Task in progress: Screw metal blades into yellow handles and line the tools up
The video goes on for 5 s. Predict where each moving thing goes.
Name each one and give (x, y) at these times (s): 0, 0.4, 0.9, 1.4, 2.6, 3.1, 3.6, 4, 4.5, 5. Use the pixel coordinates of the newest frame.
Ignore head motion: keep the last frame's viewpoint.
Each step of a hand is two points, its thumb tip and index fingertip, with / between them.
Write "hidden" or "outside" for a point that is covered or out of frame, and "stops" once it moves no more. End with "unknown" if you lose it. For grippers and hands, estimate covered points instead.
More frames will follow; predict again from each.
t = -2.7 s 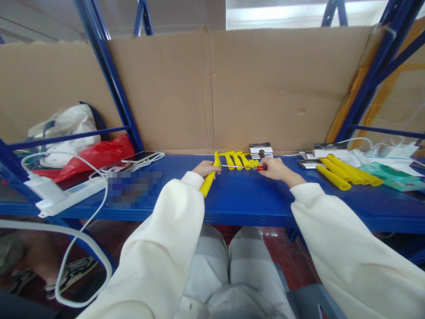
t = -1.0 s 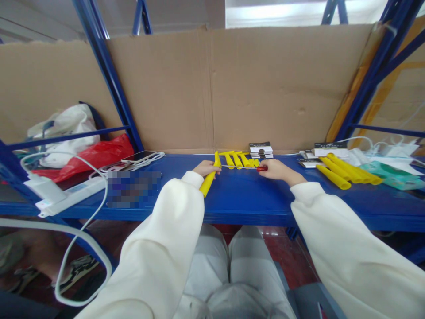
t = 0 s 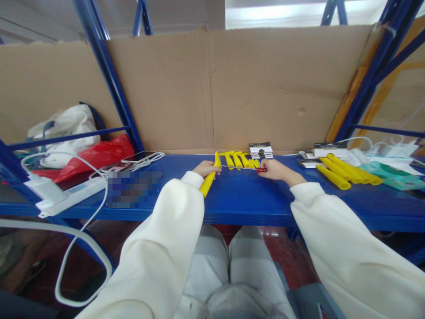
yellow T-shaped scraper handle: (211, 177) (210, 177) (210, 178) (210, 178) (210, 178) (210, 178) (210, 178) (210, 178) (211, 178) (221, 181)
left hand: (222, 172)/(221, 170) (223, 173)/(221, 171) (221, 173)/(221, 171) (221, 173)/(220, 172) (220, 173)/(220, 172) (221, 173)/(220, 172) (221, 174)/(220, 172) (221, 174)/(219, 171) (223, 173)/(221, 170) (236, 177)/(235, 173)
right hand: (260, 172)/(260, 171) (262, 173)/(261, 170) (262, 173)/(262, 171) (262, 173)/(262, 172) (260, 173)/(260, 172) (261, 172)/(261, 172) (262, 172)/(260, 171) (263, 173)/(262, 171) (259, 176)/(257, 175) (243, 170)/(244, 170)

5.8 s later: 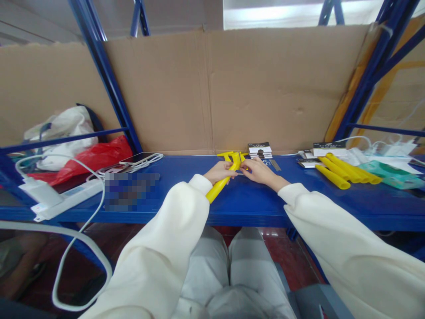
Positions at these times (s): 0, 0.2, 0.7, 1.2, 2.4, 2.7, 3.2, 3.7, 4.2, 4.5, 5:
yellow T-shaped scraper handle: (223, 181) (224, 181) (224, 181) (222, 181) (257, 171) (253, 171) (227, 174) (205, 176) stops
red-handled screwdriver: (250, 175) (250, 175) (251, 175) (253, 176) (253, 176) (253, 176) (253, 176) (249, 175) (247, 163) stops
left hand: (238, 175)/(239, 170) (238, 176)/(239, 170) (239, 178)/(238, 173) (235, 174)/(236, 170) (265, 162)/(265, 160) (261, 160)/(263, 159) unknown
right hand: (240, 168)/(240, 170) (241, 168)/(240, 170) (241, 170)/(240, 172) (269, 161)/(267, 162) (273, 159)/(271, 159) (269, 162)/(266, 163) unknown

